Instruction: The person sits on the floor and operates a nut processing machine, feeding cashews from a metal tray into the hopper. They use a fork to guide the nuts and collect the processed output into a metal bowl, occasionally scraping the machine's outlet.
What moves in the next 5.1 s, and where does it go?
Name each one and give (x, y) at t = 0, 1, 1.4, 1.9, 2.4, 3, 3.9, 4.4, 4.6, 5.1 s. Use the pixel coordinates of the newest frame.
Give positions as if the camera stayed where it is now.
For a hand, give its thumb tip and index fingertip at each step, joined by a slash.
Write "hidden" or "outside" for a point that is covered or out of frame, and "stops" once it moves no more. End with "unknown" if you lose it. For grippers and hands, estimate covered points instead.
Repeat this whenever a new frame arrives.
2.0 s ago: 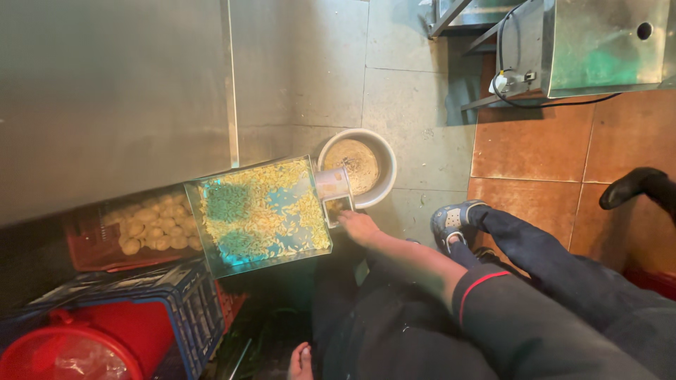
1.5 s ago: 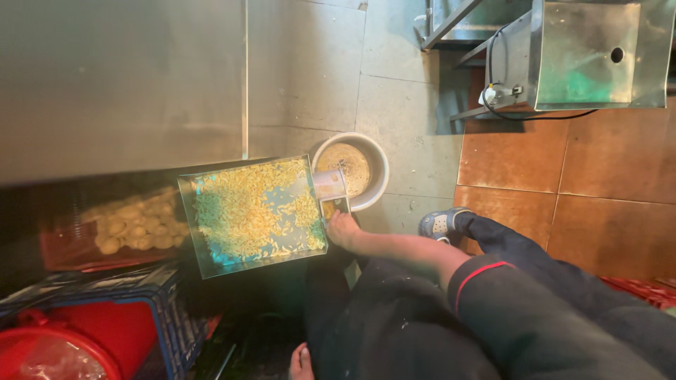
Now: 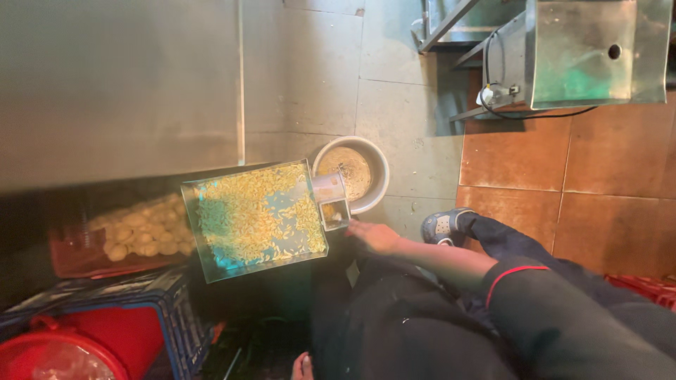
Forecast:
metal fork: (342, 221) (356, 222) (367, 213) (358, 207) (402, 171) (485, 148) (366, 255) (325, 187) (323, 186) (319, 189)
round metal bowl: (350, 174) (350, 174) (350, 174) (350, 174) (350, 174) (350, 174) (350, 174) (349, 172) (348, 180) (358, 194)
left hand: (308, 337)/(307, 333) (272, 320)/(274, 314) (269, 316)/(270, 310) (340, 304)/(337, 300) (446, 237)/(442, 244) (491, 219)/(493, 224) (354, 237)/(354, 234) (319, 194)/(319, 197) (317, 192)/(317, 198) (314, 196)/(314, 200)
right hand: (362, 240)/(344, 230) (371, 237)/(366, 230) (379, 223)/(373, 222) (373, 206)/(370, 203) (436, 180)/(416, 171) (519, 152)/(511, 142) (350, 169)/(343, 159) (365, 143)/(355, 143) (360, 155)/(352, 148) (334, 152)/(329, 142)

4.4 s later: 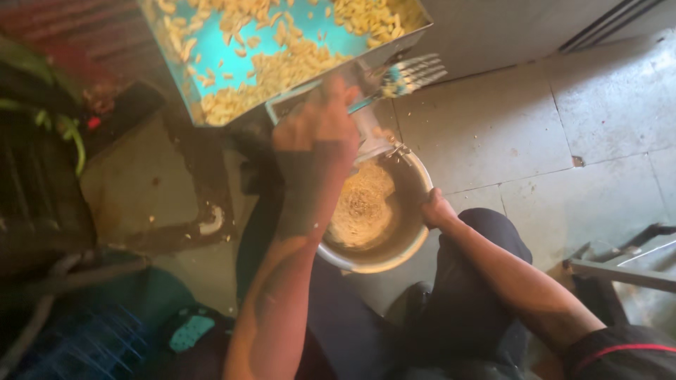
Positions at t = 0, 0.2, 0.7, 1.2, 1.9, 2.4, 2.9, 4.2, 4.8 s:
metal fork: (368, 100) (365, 102) (356, 99) (350, 95) (348, 95) (383, 62) (358, 89) (355, 95) (368, 89)
round metal bowl: (365, 208) (354, 208) (349, 211) stops
left hand: (349, 91)/(341, 95) (350, 91)/(336, 96) (339, 88)/(329, 94) (337, 85)/(323, 94) (337, 88)/(323, 95) (357, 61)/(351, 60) (339, 91)/(339, 85) (340, 86)/(329, 90) (348, 80)/(337, 80)
right hand: (420, 217)/(415, 202) (399, 214)/(405, 200) (405, 155)/(418, 142) (389, 131)/(380, 146) (399, 123)/(383, 138) (406, 115)/(383, 129) (407, 124)/(387, 141) (383, 158)/(402, 153) (386, 155)/(401, 145)

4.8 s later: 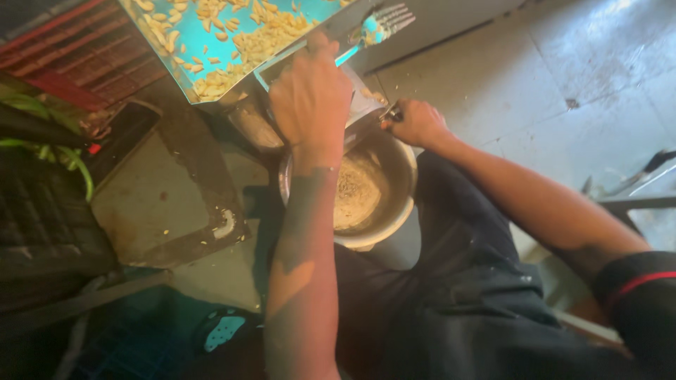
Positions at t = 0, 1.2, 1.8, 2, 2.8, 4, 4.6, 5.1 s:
metal fork: (350, 53) (335, 58) (323, 68) (323, 68) (333, 68) (330, 69) (325, 68) (321, 67)
wing nut latch bolt: (392, 113) (387, 117) (381, 119) (377, 123) (385, 117) (380, 123) (381, 117) (379, 115)
left hand: (329, 47)/(318, 49) (322, 50)/(312, 58) (313, 59)/(301, 75) (310, 60)/(299, 75) (320, 61)/(308, 75) (314, 61)/(307, 75) (310, 61)/(302, 77) (308, 61)/(295, 79)
right hand: (380, 124)/(393, 114) (380, 117)/(387, 117) (406, 115)/(409, 108) (396, 117)/(390, 120) (414, 106)/(411, 104) (393, 120)/(386, 117) (424, 116)/(407, 122) (382, 121)/(387, 104)

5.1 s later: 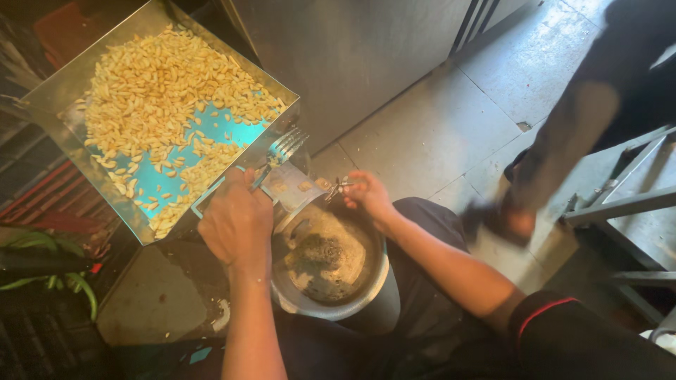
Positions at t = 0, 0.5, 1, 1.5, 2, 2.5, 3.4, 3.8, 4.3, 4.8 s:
metal fork: (262, 174) (263, 174) (265, 172) (267, 171) (268, 167) (268, 169) (342, 234) (360, 246) (359, 329) (356, 290)
round hinged grinder cover: (301, 216) (301, 216) (301, 216) (301, 216) (306, 229) (312, 293) (306, 287) (285, 309) (298, 300) (302, 289)
left hand: (249, 174)/(243, 189) (249, 172)/(244, 186) (250, 171)/(245, 185) (254, 172)/(250, 178) (256, 167)/(252, 175) (246, 173)/(245, 178) (337, 231)/(324, 207) (328, 251)/(283, 246) (295, 297)/(257, 279) (299, 293)/(258, 282)
right hand: (341, 192)/(344, 174) (356, 174)/(352, 169) (351, 197)/(355, 173) (345, 181)/(340, 174) (342, 208)/(340, 191) (357, 300)/(367, 292) (334, 251)/(327, 247) (369, 259)/(370, 257) (386, 349)/(375, 341) (377, 316)/(368, 307)

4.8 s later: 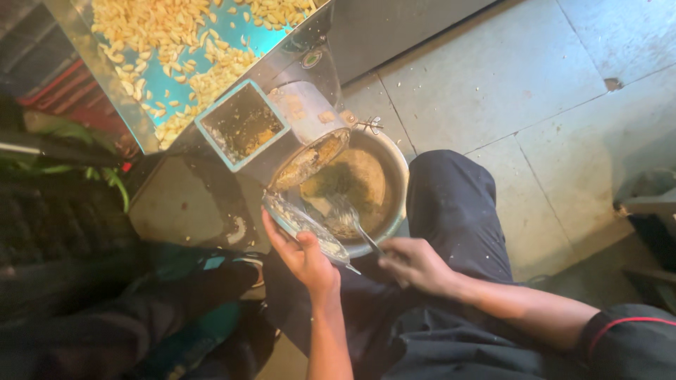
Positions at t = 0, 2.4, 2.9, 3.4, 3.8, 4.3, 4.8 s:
metal fork: (365, 235) hidden (359, 253) (361, 284) (363, 259) (352, 255) (340, 246)

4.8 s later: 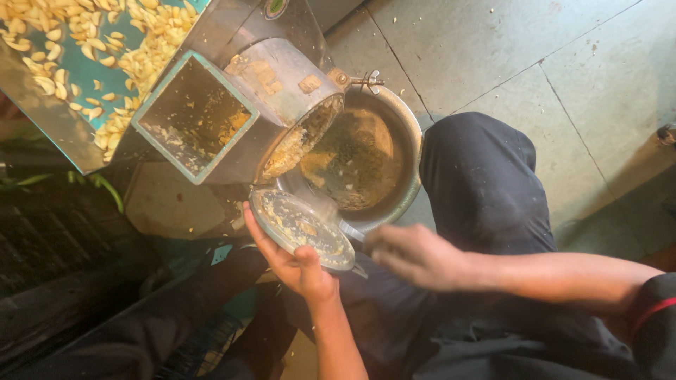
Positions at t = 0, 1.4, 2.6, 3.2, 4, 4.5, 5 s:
metal fork: (351, 231) (329, 165) (347, 119) (357, 162) (354, 121) (338, 112) (354, 113)
left hand: (304, 252)/(248, 209) (317, 249)/(260, 202) (313, 242)/(258, 198) (317, 227)/(260, 196) stops
right hand: (376, 257)/(366, 244) (345, 183)/(330, 160) (365, 121)/(355, 107) (370, 169)/(363, 156) (372, 126)/(362, 124) (350, 114)/(343, 108) (371, 119)/(364, 110)

